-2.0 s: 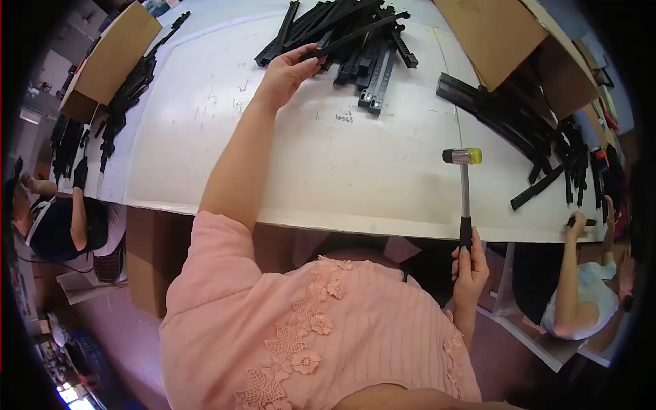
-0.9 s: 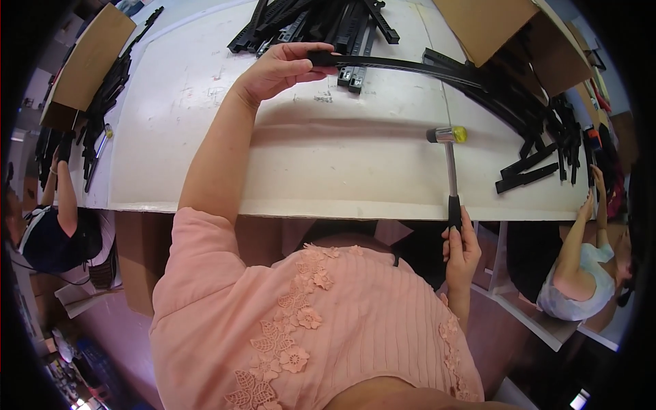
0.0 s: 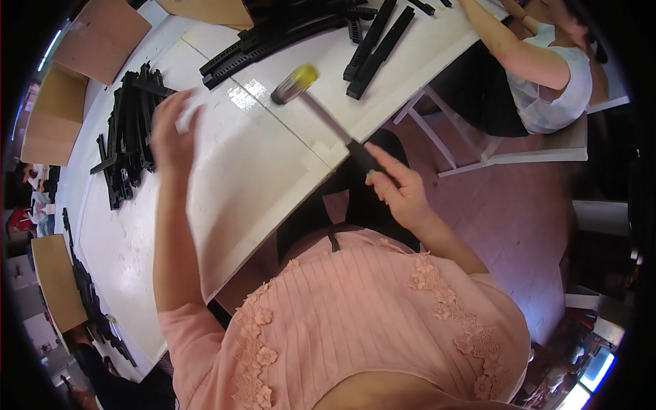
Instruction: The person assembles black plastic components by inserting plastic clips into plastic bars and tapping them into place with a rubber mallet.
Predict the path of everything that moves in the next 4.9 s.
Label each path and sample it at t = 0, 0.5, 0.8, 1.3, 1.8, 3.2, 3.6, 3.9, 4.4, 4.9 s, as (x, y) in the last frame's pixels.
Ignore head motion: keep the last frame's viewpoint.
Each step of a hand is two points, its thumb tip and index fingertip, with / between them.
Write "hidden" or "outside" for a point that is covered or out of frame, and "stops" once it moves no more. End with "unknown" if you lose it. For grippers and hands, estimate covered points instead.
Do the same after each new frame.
rubber mallet with yellow and black head: (330, 123) (428, 109) (416, 98) (373, 102) (319, 111) (264, 142) (260, 140) (260, 132) (340, 87) (363, 101)
long black plastic bar: (381, 51) (373, 45) (337, 79) (333, 86) (246, 140) (239, 138) (239, 139) (237, 136) (128, 98) (140, 103)
left hand: (199, 111)/(192, 92) (333, 77)/(329, 66) (289, 103)/(294, 103) (283, 120)/(286, 106) (217, 191)/(214, 178) (214, 194)/(210, 184) (213, 193)/(209, 185) (209, 194)/(205, 186) (129, 156)/(123, 150) (112, 141)/(108, 152)
right hand: (373, 177)/(369, 148) (436, 164)/(438, 137) (425, 155)/(426, 128) (394, 159)/(392, 129) (364, 170)/(354, 137) (326, 175)/(302, 151) (324, 178)/(293, 157) (326, 174)/(296, 150) (383, 148)/(377, 113) (401, 157)/(396, 127)

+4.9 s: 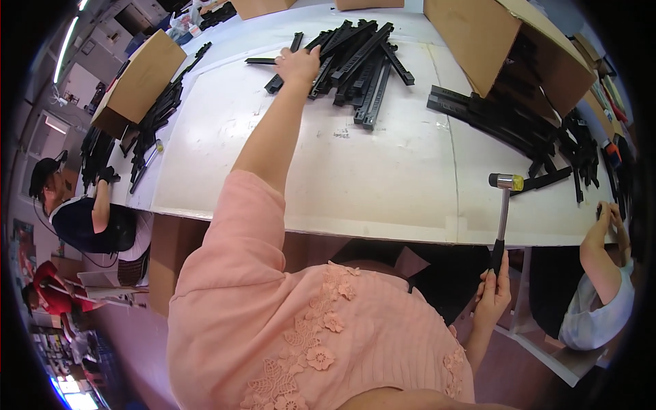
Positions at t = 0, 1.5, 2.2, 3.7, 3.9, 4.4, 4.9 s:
rubber mallet with yellow and black head: (503, 217) (548, 274) (474, 206) (419, 182) (426, 177) (513, 221) (545, 249)
long black plastic bar: (541, 180) (546, 195) (421, 156) (404, 153) (406, 151) (361, 47) hidden
black plastic bar: (269, 60) (427, 70) stops
left hand: (319, 49)/(305, 51) (523, 185)/(526, 184) (371, 169)/(375, 160) (353, 170)/(357, 158) (354, 171)/(355, 162) (318, 54)/(312, 54) (489, 216)/(503, 190)
right hand: (491, 273)/(505, 252) (516, 313)/(534, 300) (469, 270)/(481, 245) (444, 236)/(438, 206) (450, 238)/(452, 208) (497, 276)/(512, 256) (517, 294)/(534, 279)

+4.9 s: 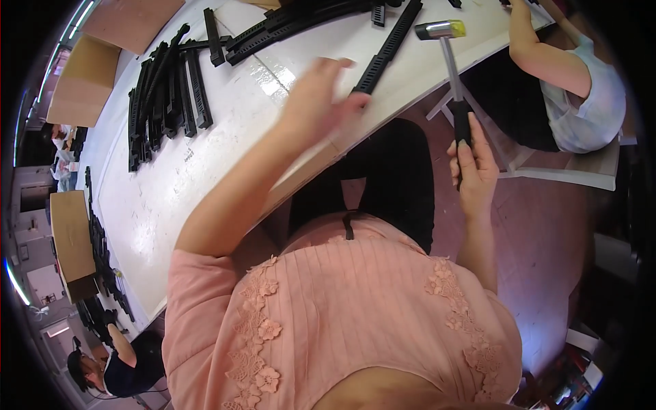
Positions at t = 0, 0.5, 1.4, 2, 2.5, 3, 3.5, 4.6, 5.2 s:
rubber mallet with yellow and black head: (453, 77) (403, 85) (285, 125) (342, 75) (402, 82) (445, 90) (430, 105) (316, 103) (291, 112)
long black plastic bar: (387, 48) (326, 69) (271, 102) (246, 89) (154, 75) hidden hidden hidden hidden
long black plastic bar: hidden hidden hidden hidden hidden (489, 7) (489, 7) (256, 103) (263, 102)
left hand: (360, 99)/(351, 64) (280, 98)/(293, 89) (238, 151)/(236, 138) (215, 144)/(210, 135) (141, 106)/(138, 108) (383, 26)/(373, 3) (363, 35)/(359, 19) (239, 139)/(236, 126) (243, 139)/(243, 128)
right hand: (461, 145)/(469, 116) (430, 153)/(433, 122) (349, 159)/(322, 135) (386, 141)/(379, 104) (429, 150)/(430, 118) (452, 156)/(460, 127) (445, 175)/(452, 145) (367, 157)/(357, 125) (352, 150)/(323, 126)

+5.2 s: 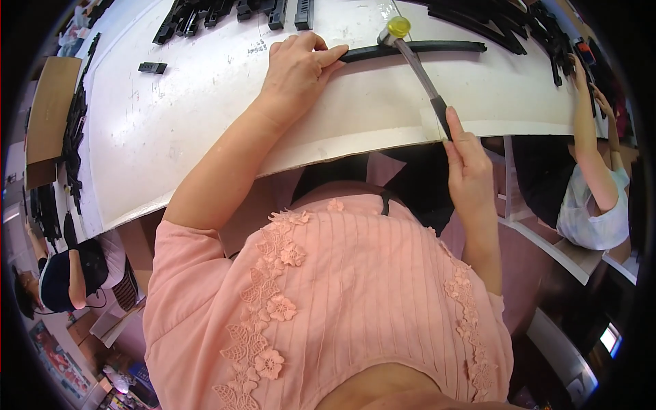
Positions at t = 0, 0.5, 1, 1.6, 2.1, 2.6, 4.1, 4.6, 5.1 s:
rubber mallet with yellow and black head: (420, 75) (438, 63) (473, 87) (511, 118) (520, 145) (508, 125) (414, 74) (435, 78) (429, 90)
long black plastic bar: (402, 47) (401, 46) outside outside outside hidden hidden hidden hidden
long black plastic bar: hidden hidden (480, 25) (480, 25) (480, 25) outside (329, 56) (342, 74) (343, 72)
left hand: (338, 65)/(345, 53) (333, 61)/(343, 48) outside outside (491, 46)/(510, 39) (342, 17)/outside (267, 92)/(264, 75) (280, 110)/(285, 90) (281, 106)/(286, 86)
right hand: (451, 144)/(448, 110) (457, 146)/(462, 107) (474, 158)/(487, 129) (495, 178)/(512, 157) (498, 200)/(516, 180) (493, 183)/(507, 162) (445, 144)/(449, 111) (462, 148)/(463, 118) (459, 160)/(459, 132)

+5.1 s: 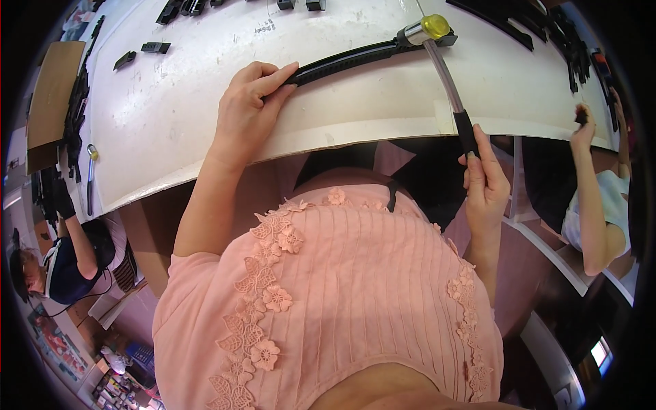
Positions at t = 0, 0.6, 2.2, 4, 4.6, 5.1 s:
rubber mallet with yellow and black head: (446, 82) (461, 80) (492, 92) stops
long black plastic bar: (357, 56) (355, 57) (345, 49) (336, 46) (337, 61) (330, 62)
left hand: (290, 88)/(296, 68) (287, 87)/(297, 65) (294, 91)/(304, 62) (275, 98)/(289, 72) (277, 102)/(277, 73) (277, 102)/(270, 64)
right hand: (472, 157)/(473, 129) (480, 156)/(483, 128) (495, 154)/(501, 131) stops

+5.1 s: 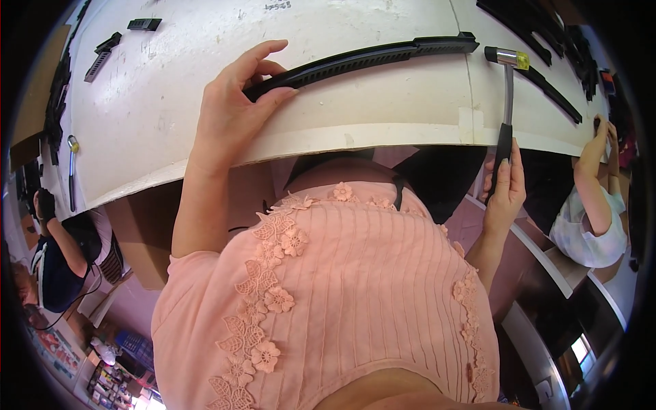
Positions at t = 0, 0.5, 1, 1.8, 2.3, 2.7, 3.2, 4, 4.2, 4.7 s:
rubber mallet with yellow and black head: (507, 100) (487, 107) (504, 144) (427, 136) (501, 104) (491, 103) (490, 101) (535, 124) (531, 114) (487, 54)
long black plastic bar: (367, 57) (436, 109) (487, 147) (426, 117) (416, 80) (414, 76) (401, 75) (409, 68) (400, 60) (409, 88)
left hand: (288, 91)/(284, 47) (372, 169)/(406, 143) (423, 160)/(449, 146) (337, 80)/(340, 65) (329, 73)/(329, 57) (330, 77)/(330, 57) (290, 90)/(296, 52) (289, 82)/(290, 49) (270, 65)/(270, 43) (263, 51)/(285, 55)
right hand: (503, 162)/(512, 139) (450, 180)/(458, 164) (462, 212)/(476, 195) (483, 180)/(492, 166) (500, 175)/(507, 150) (495, 173)/(501, 147) (494, 169)/(500, 145) (517, 182)/(527, 159) (516, 170)/(527, 151) (549, 119)/(554, 96)

